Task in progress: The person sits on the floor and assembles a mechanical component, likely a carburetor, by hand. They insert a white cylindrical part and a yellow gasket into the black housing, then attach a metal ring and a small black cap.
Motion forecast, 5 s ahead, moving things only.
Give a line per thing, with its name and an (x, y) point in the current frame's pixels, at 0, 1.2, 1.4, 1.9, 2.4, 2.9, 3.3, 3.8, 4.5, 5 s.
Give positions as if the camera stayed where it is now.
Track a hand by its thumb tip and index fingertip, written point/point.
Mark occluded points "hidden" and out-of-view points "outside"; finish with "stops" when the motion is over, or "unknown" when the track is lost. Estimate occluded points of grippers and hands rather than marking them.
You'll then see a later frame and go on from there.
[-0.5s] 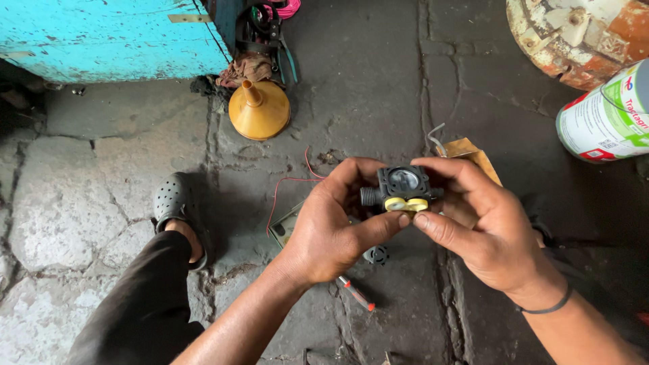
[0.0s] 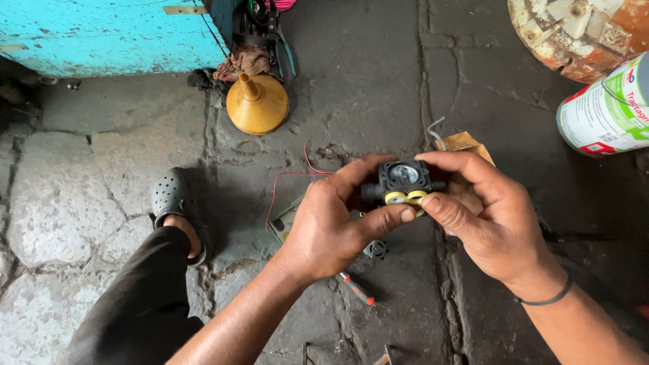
black plastic pump housing with yellow gasket: (404, 184) (405, 188) (405, 188) (401, 189) (404, 188) (400, 186) (403, 189) (389, 181) (402, 180) (396, 187)
left hand: (410, 218)/(399, 165) (414, 217)/(403, 165) (415, 216)/(404, 166) (394, 206)/(394, 170) (397, 208)/(399, 172) (398, 205)/(394, 166) (399, 188)/(400, 172) (363, 163)/(390, 174) (404, 199)/(399, 168) (393, 192)/(392, 173)
right hand: (429, 202)/(422, 166) (425, 202)/(421, 168) (422, 204)/(421, 169) (433, 207)/(417, 168) (428, 205)/(419, 168) (418, 201)/(418, 170) (428, 195)/(413, 162) (428, 190)/(407, 160) (427, 192)/(415, 164) (416, 208)/(408, 167)

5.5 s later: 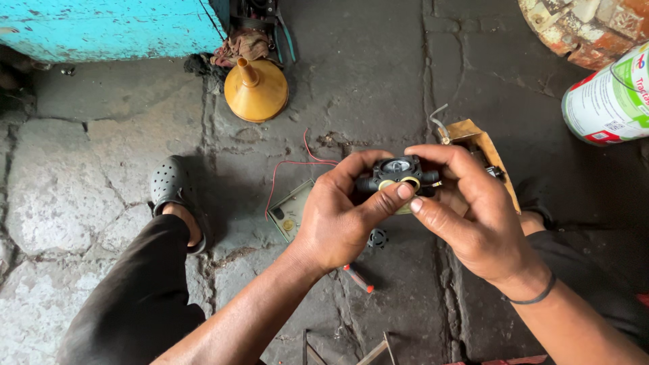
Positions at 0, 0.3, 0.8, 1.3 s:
black plastic pump housing with yellow gasket: (398, 178) (402, 185) (391, 173) (370, 154)
left hand: (407, 191)/(396, 166) (384, 166)/(406, 167) (362, 149)/(399, 169) (353, 151)/(377, 175)

